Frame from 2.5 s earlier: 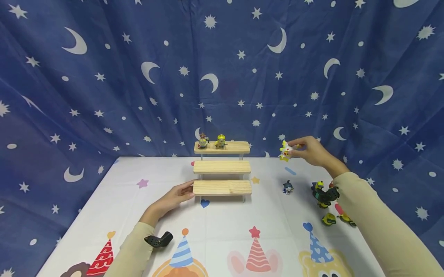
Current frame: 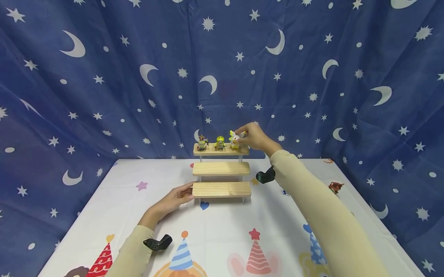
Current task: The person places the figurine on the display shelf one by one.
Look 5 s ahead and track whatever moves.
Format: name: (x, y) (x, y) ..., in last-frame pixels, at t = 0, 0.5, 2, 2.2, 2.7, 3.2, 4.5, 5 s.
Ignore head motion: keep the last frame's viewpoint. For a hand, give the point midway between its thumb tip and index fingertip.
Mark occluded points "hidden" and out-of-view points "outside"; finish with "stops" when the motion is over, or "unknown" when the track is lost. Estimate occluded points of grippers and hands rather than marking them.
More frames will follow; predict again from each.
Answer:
right hand: (234, 138) (233, 138) (243, 127) (248, 126) (262, 136) (274, 155) (282, 175) (284, 183)

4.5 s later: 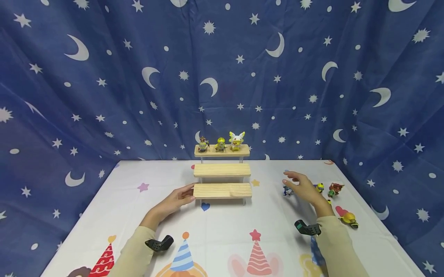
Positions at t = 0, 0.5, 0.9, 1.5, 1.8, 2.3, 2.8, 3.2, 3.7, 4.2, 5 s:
blue-gray figurine: (287, 189) (287, 189) (287, 189) (287, 187) (286, 185) (284, 181) (277, 178) (263, 177) (250, 171) (237, 167) (218, 166)
right hand: (282, 177) (284, 184) (286, 186) (286, 185) (285, 182) (283, 179) (275, 176) (261, 175) (248, 168) (236, 165) (216, 163)

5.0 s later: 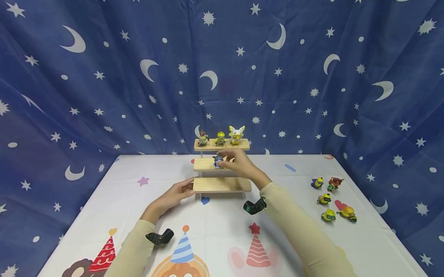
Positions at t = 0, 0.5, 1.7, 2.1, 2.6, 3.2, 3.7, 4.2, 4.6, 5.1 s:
blue-gray figurine: (218, 161) (207, 159) (199, 160) stops
right hand: (216, 158) (205, 158) (196, 157) (196, 157) (196, 156) (209, 158) (227, 168) (253, 172) (277, 176) (305, 180)

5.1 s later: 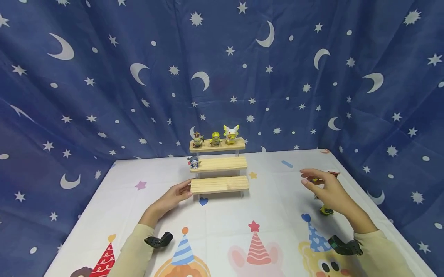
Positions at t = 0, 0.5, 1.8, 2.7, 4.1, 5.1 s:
yellow and green minion figurine: (326, 210) (326, 210) (326, 211) (321, 206) (274, 186) (247, 169)
right hand: (301, 176) (323, 187) (326, 208) (319, 205) (274, 183) (246, 165)

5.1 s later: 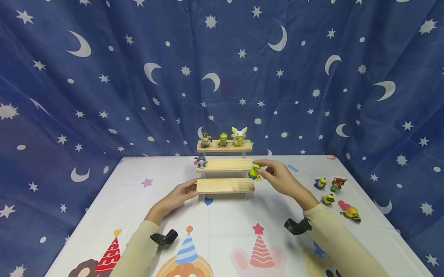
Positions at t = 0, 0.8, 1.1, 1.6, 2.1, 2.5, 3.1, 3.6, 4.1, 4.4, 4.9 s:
yellow and green minion figurine: (255, 172) (228, 160) (223, 160) stops
right hand: (253, 167) (226, 154) (221, 155) (218, 156) (217, 157) (217, 157) (216, 157) (222, 155) (236, 160) (248, 166) (272, 174)

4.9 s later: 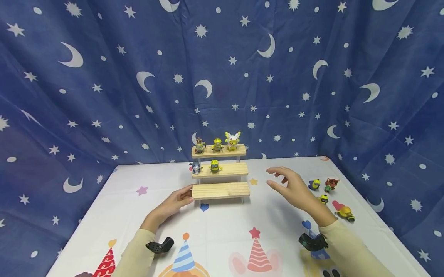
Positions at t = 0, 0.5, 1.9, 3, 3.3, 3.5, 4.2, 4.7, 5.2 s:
yellow minion figurine with orange hat: hidden hidden (345, 213) (341, 216) (335, 211) (328, 206) (302, 189) (292, 177) (272, 169)
right hand: (266, 176) (298, 184) (343, 209) (341, 212) (335, 207) (329, 202) (304, 183) (293, 171) (272, 163)

